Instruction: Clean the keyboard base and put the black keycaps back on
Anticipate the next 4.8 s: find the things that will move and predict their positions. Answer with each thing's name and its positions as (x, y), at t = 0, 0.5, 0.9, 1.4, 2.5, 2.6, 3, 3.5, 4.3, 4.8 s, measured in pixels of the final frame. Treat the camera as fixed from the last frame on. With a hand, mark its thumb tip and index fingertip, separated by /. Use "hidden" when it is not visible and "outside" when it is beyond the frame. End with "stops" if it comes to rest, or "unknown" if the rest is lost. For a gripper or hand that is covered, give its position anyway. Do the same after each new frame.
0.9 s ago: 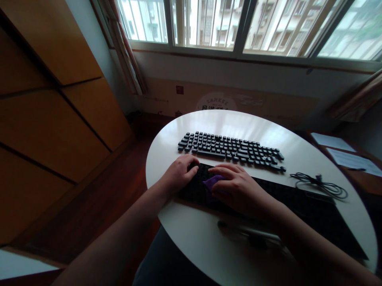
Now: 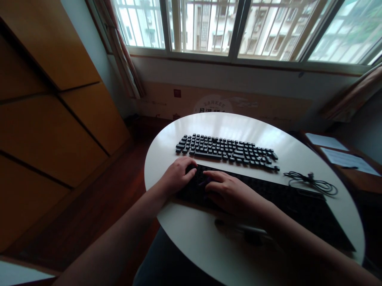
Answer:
purple cleaning cloth: (205, 182) (209, 183) (235, 188) (211, 184) (240, 177) (258, 164) (290, 166) (244, 179) (241, 157) (264, 151)
left hand: (195, 170)/(198, 168) (195, 170)/(197, 168) (195, 170)/(197, 168) (195, 170)/(198, 167) (195, 169)/(197, 168) (194, 169)/(197, 168) (195, 168)/(196, 167) (193, 166)/(194, 164) (257, 134)/(256, 135) (253, 172)/(270, 135)
right hand: (211, 194)/(207, 195) (209, 197)/(205, 199) (232, 176)/(228, 179) (218, 198)/(215, 197) (250, 159)/(248, 159) (285, 144)/(285, 143) (332, 140)/(330, 138) (245, 188)/(238, 180) (244, 160)/(240, 155) (263, 149)/(272, 146)

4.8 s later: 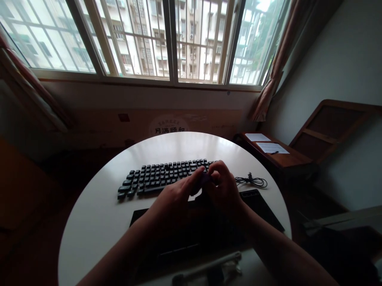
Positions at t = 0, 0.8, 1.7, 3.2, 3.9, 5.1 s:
purple cleaning cloth: (204, 183) (168, 183) (180, 185) (227, 203) (212, 211) (182, 235)
left hand: (202, 206)/(203, 168) (161, 178)/(166, 177) (177, 185)/(176, 179) (145, 170)/(141, 187) (144, 169)/(140, 187) (131, 171)/(127, 185)
right hand: (203, 181)/(209, 176) (210, 174)/(209, 172) (192, 197)/(192, 175) (219, 177)/(215, 179) (217, 218)/(213, 217) (182, 239)/(183, 237)

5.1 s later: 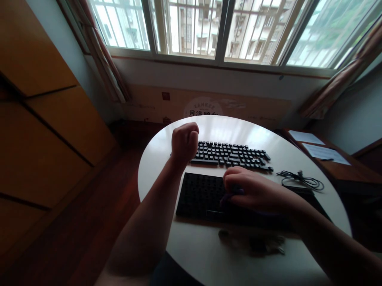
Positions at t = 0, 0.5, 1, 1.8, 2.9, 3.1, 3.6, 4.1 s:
purple cleaning cloth: (234, 196) (200, 185) (201, 185) (194, 184) outside outside (334, 227) (273, 204)
left hand: (196, 131)/(193, 142) (186, 131)/(185, 140) (185, 132)/(184, 139) (186, 132)/(186, 139) (200, 134)/(199, 141) (217, 146)/(215, 151) (219, 156)/(214, 160) (224, 164)/(219, 169)
right hand: (233, 199)/(235, 197) (198, 192)/(199, 191) (197, 190)/(200, 190) (194, 188)/(197, 189) outside (364, 222)/(377, 223) (322, 218)/(315, 220) (269, 203)/(263, 200)

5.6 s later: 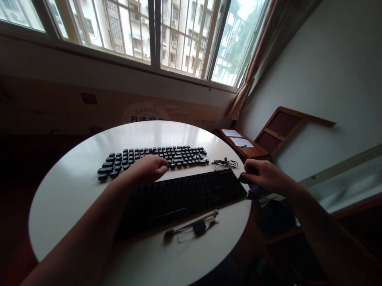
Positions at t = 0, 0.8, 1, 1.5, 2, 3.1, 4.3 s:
purple cleaning cloth: (252, 185) (234, 183) (234, 182) (235, 181) (233, 184) (230, 185) (223, 181)
left hand: (164, 169)/(158, 175) (176, 179)/(180, 176) (176, 180)/(179, 179) (175, 179)/(179, 178) (175, 179)/(179, 178) stops
right hand: (243, 176)/(247, 175) (221, 182)/(209, 168) (221, 182)/(209, 168) (226, 182)/(213, 172) (220, 180)/(210, 175) (220, 180)/(209, 171) (216, 176)/(210, 173)

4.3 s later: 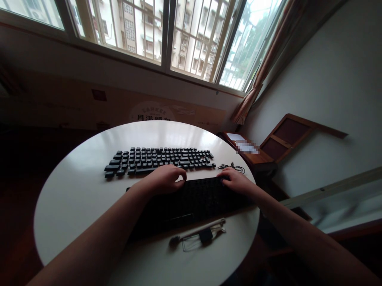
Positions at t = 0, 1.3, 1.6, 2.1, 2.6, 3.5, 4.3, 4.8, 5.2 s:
purple cleaning cloth: (230, 187) (228, 184) (229, 185) (261, 184) (278, 202) (254, 204) (219, 182) (253, 180) (254, 181)
left hand: (182, 183)/(185, 183) (181, 182)/(184, 182) (181, 182)/(184, 182) (180, 180)/(182, 181) (178, 176)/(178, 179) (159, 181)/(154, 186) (162, 189)/(154, 189) (163, 187)/(156, 188) (169, 189)/(161, 190)
right hand: (223, 181)/(216, 177) (226, 186)/(215, 177) (225, 184)/(216, 176) (259, 169)/(256, 166) (275, 186)/(275, 188) (239, 193)/(240, 192) (213, 177)/(210, 177) (250, 160)/(247, 157) (254, 175)/(248, 170)

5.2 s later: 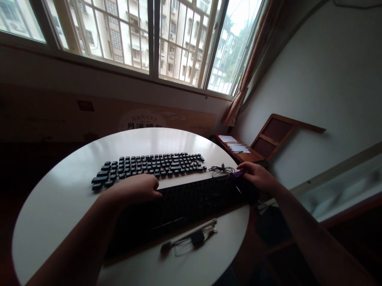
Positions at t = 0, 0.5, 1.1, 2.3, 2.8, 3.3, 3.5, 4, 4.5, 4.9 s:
purple cleaning cloth: (242, 180) (225, 179) (221, 178) (228, 183) (232, 185) (233, 182) (235, 181) (189, 166) (157, 201) (161, 209)
left hand: (160, 196)/(152, 198) (165, 198)/(156, 199) (165, 200)/(159, 200) (165, 199)/(158, 200) (165, 199)/(158, 200) (168, 197)/(157, 200) (171, 179)/(157, 187) (111, 138)/(120, 158) (96, 139)/(119, 162) (108, 142)/(125, 165)
right hand: (241, 174)/(236, 170) (228, 175)/(224, 173) (219, 179)/(218, 171) (233, 185)/(229, 184) (237, 190)/(231, 187) (240, 183)/(235, 182) (244, 180)/(239, 179) (201, 155)/(197, 159) (170, 202)/(162, 206) (180, 212)/(163, 215)

